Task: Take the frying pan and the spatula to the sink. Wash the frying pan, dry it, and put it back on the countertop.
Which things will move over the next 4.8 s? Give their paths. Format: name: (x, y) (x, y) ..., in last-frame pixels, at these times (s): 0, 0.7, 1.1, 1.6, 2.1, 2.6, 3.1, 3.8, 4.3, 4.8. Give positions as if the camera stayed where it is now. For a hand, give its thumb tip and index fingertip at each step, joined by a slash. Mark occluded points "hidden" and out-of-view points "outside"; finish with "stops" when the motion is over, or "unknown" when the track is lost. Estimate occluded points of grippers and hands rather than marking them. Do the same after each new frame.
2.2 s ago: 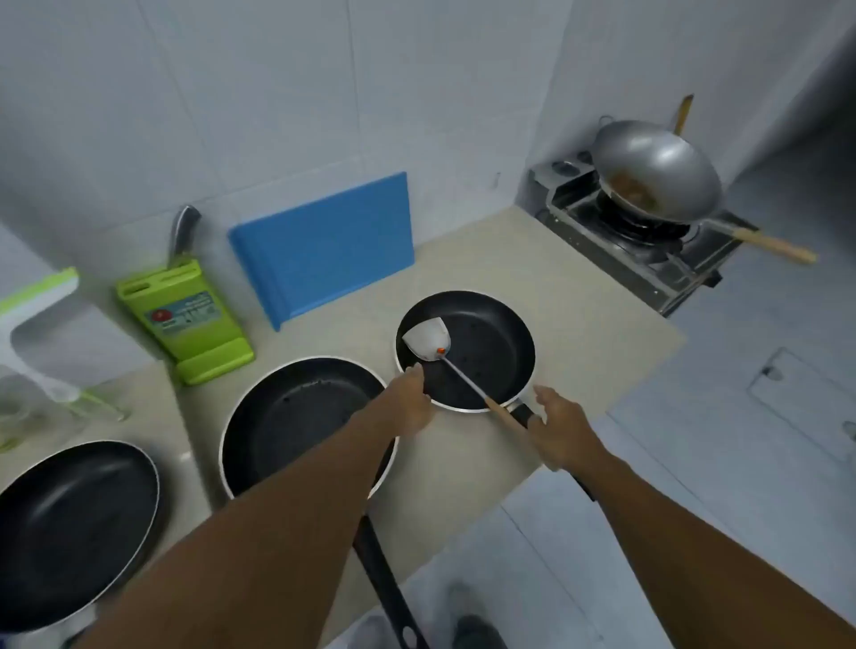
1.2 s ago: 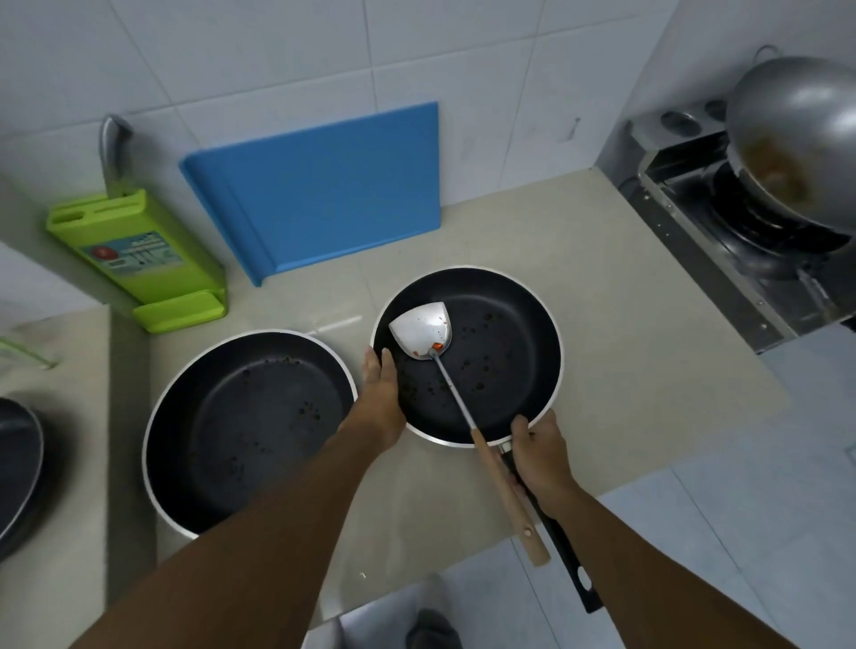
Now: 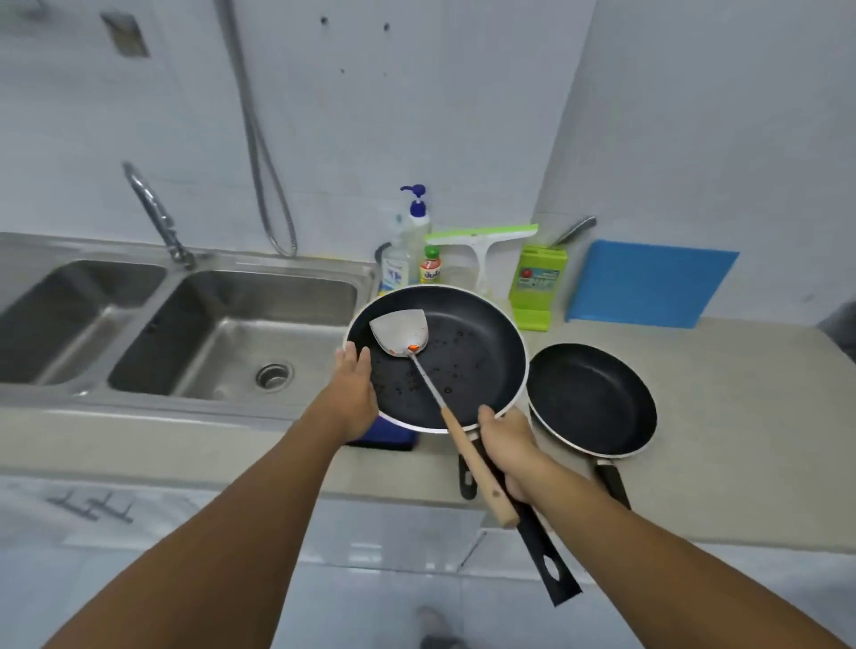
black frying pan with purple underside: (437, 357) (263, 307) (240, 316) (222, 301) (227, 306) (233, 313) (228, 315) (226, 293) (224, 283) (214, 275)
metal spatula with wooden handle: (443, 407) (256, 349) (226, 354) (219, 339) (134, 305) (156, 352) (161, 368) (140, 330) stops
small chrome faucet handle: (181, 250) (181, 250) (181, 250) (181, 250) (181, 250) (181, 250) (181, 250) hidden hidden (163, 250)
left hand: (365, 379)/(357, 342) (167, 310)/(173, 287) (164, 275)/(173, 276) (237, 334)/(226, 344) (169, 301)/(167, 319) (183, 348)/(177, 362) (182, 371)/(180, 378) (147, 254)/(157, 220) (150, 253)/(161, 228) (136, 268)/(153, 243)
right hand: (483, 404)/(478, 411) (297, 344)/(302, 352) (258, 354)/(268, 362) (239, 337)/(247, 347) (244, 343)/(247, 356) (247, 351)/(248, 366) (241, 352)/(245, 364) (242, 331)/(238, 346) (241, 322)/(238, 334) (236, 314)/(230, 321)

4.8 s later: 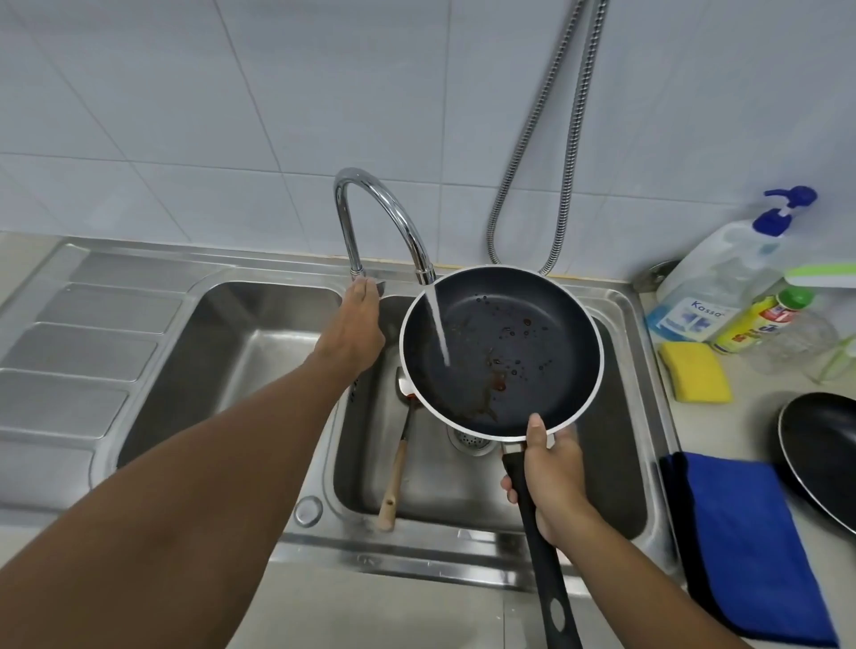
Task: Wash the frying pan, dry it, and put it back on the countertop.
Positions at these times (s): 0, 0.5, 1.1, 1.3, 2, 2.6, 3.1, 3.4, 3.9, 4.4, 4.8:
black frying pan with purple underside: (502, 353) (482, 353) (486, 357) (487, 359) (479, 362) (476, 372) (468, 361) (474, 365) (459, 375) (484, 383) (483, 379)
yellow sponge: (695, 372) (695, 372) (695, 372) (688, 360) (595, 281) (483, 270) (405, 263) (445, 319) (501, 395) (435, 349) (435, 339)
small chrome faucet handle: (373, 285) (374, 289) (374, 289) (374, 289) (374, 289) (373, 277) (372, 267) stops
left hand: (361, 326)/(372, 281) (462, 419)/(476, 441) (450, 426)/(472, 424) (455, 427)/(477, 429) (432, 434)/(454, 431) (420, 435)/(441, 439) (417, 425)/(435, 427) (421, 433)/(439, 428) (412, 442)/(436, 443) (425, 445)/(441, 448) (423, 438)/(441, 444)
right hand: (537, 415)/(530, 426) (517, 419)/(502, 435) (636, 391)/(664, 364) (656, 381)/(699, 359) (594, 304)/(604, 256) unknown

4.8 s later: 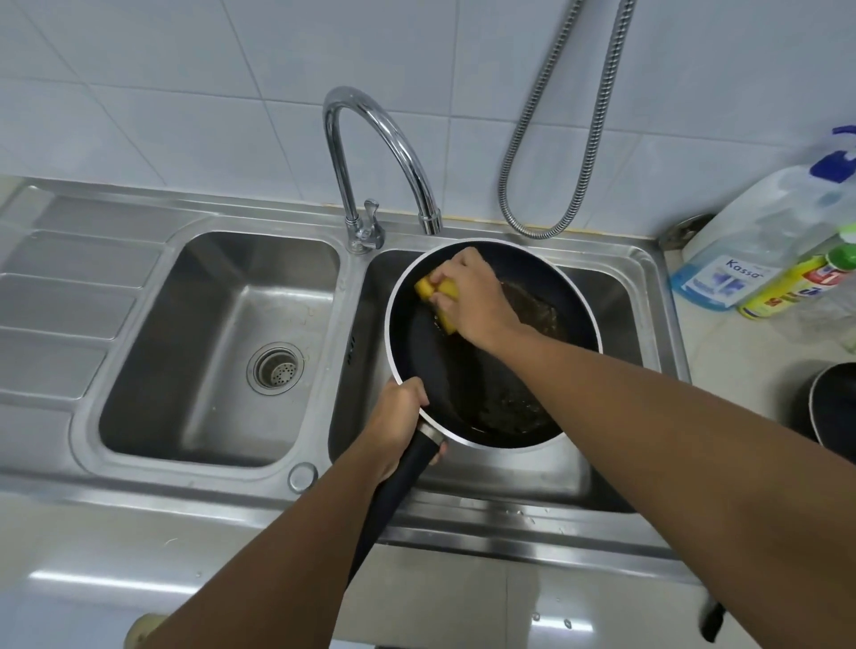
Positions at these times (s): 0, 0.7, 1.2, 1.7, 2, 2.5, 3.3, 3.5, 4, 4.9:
black frying pan with purple underside: (492, 344) (480, 345) (493, 339) (488, 324) (493, 328) (488, 318) (488, 315) (468, 311) (491, 327) (477, 332)
yellow sponge: (439, 298) (533, 314) (522, 260) (516, 251) (504, 259) (469, 362) (422, 330) (473, 372) (498, 258) (514, 293)
left hand: (425, 407)/(444, 412) (412, 404)/(431, 408) (454, 402)/(463, 431) (458, 434)/(450, 428) (462, 444)/(454, 431) (459, 430)/(452, 419) (444, 408)/(446, 415) (438, 412)/(430, 423) (430, 387)/(446, 428) (408, 386)/(429, 433)
right hand: (435, 298)/(433, 284) (526, 319)/(526, 310) (528, 274)/(520, 265) (516, 282)/(514, 261) (499, 275)/(504, 250) (471, 381)/(462, 359) (421, 345)/(404, 321) (475, 383)/(463, 378) (508, 277)/(504, 260) (524, 303)/(518, 286)

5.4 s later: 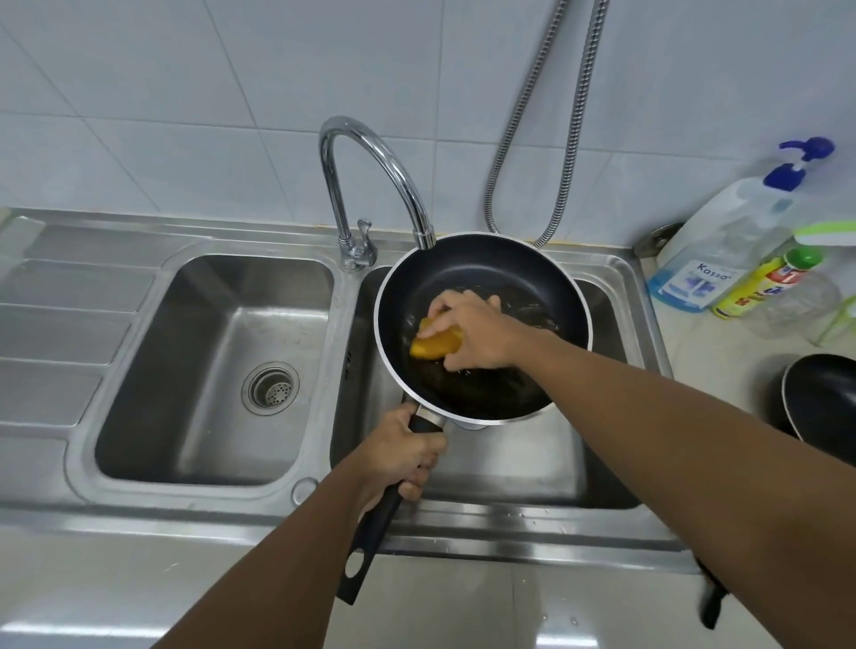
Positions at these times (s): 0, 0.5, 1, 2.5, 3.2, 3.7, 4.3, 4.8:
black frying pan with purple underside: (483, 328) (494, 328) (479, 314) (511, 340) (485, 329) (472, 328) (467, 319) (465, 305)
yellow sponge: (435, 341) (479, 270) (491, 365) (697, 346) hidden hidden hidden (702, 356)
small chrome faucet handle: (364, 234) (364, 234) (364, 234) (364, 234) (364, 234) (356, 250) stops
left hand: (443, 450)/(446, 433) (443, 444)/(451, 411) (457, 427)/(456, 405) (513, 455)/(504, 444) (470, 439)/(470, 424) (447, 435)/(450, 413) (446, 429)/(446, 407) (445, 418)/(443, 395)
right hand: (444, 364)/(421, 338) (485, 293)/(475, 268) (494, 381)/(478, 371) (672, 364)/(686, 342) (410, 214)/(394, 216) (368, 212)/(358, 234) (431, 223)/(417, 230) (476, 301)/(454, 292)

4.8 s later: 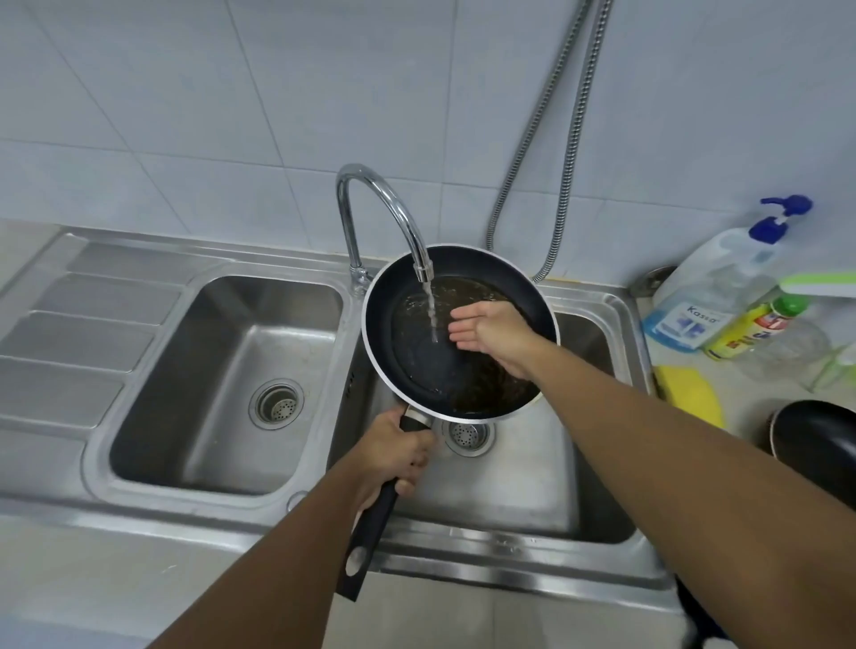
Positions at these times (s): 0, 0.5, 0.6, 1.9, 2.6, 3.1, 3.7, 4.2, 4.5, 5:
black frying pan with purple underside: (460, 333) (452, 323) (453, 329) (447, 340) (458, 344) (454, 335) (455, 338) (461, 338) (453, 338) (447, 357)
left hand: (435, 440)/(435, 418) (428, 423)/(430, 397) (427, 428)/(426, 406) (426, 433)/(425, 416) (430, 438)/(431, 410) (430, 431)/(433, 408) (431, 429)/(434, 415) (433, 432)/(435, 408) (425, 432)/(429, 406) (424, 447)/(417, 427)
right hand: (472, 330)/(453, 320) (424, 354)/(447, 316) (440, 343)/(469, 314) (423, 361)/(444, 334) (433, 351)/(448, 316) (448, 355)/(479, 326) (429, 390)/(407, 358) (441, 373)/(433, 334) (438, 393)/(420, 357) (438, 278)/(404, 254)

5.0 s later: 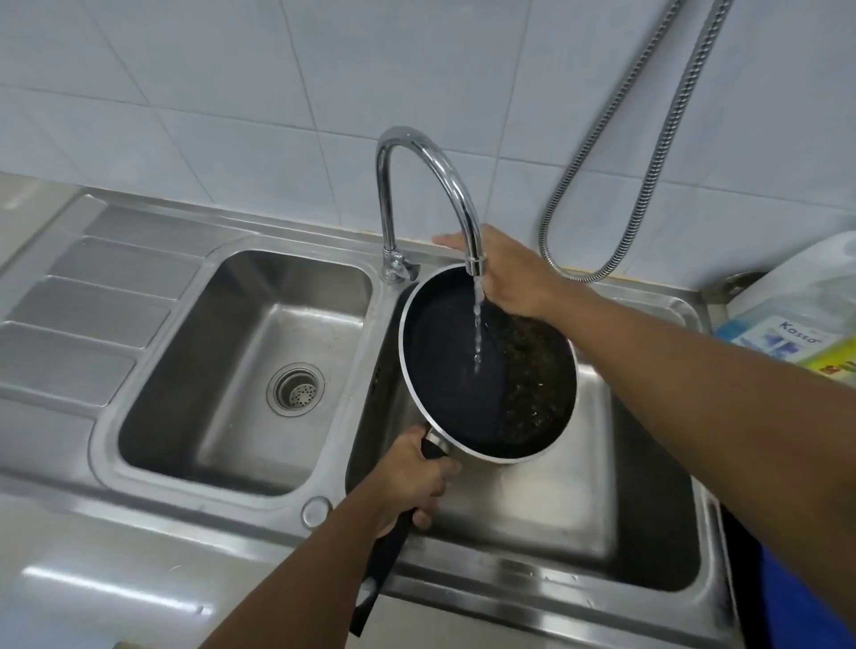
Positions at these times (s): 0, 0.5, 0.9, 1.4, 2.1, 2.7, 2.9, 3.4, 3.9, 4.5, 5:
black frying pan with purple underside: (488, 363) (488, 369) (483, 369) (534, 394) (631, 419) (640, 413) (624, 405) (622, 369) (653, 390) (657, 408) (612, 392)
blue cloth with black edge: (789, 595) (789, 595) (789, 595) (789, 595) outside (781, 380) (695, 370) (653, 468) (778, 397) (672, 410) (718, 514)
small chrome faucet handle: (404, 269) (409, 254) stops
left hand: (457, 464)/(449, 439) (447, 467)/(448, 437) (446, 454)/(442, 440) (467, 473)/(463, 430) (575, 527)/(564, 496) (594, 531)/(582, 507) (565, 531)/(565, 502) (565, 489)/(558, 472) (587, 528)/(583, 498) (571, 528)/(567, 478) (554, 506)/(548, 482)
right hand: (482, 271)/(446, 242) (451, 257)/(420, 225) (542, 358)/(516, 319) (603, 511)/(573, 481) (726, 571)/(785, 537) (690, 392)/(695, 331) (648, 415)/(640, 339) (615, 484)/(584, 441) (686, 399)/(687, 343) (563, 355)/(577, 303) (665, 508)/(612, 494)

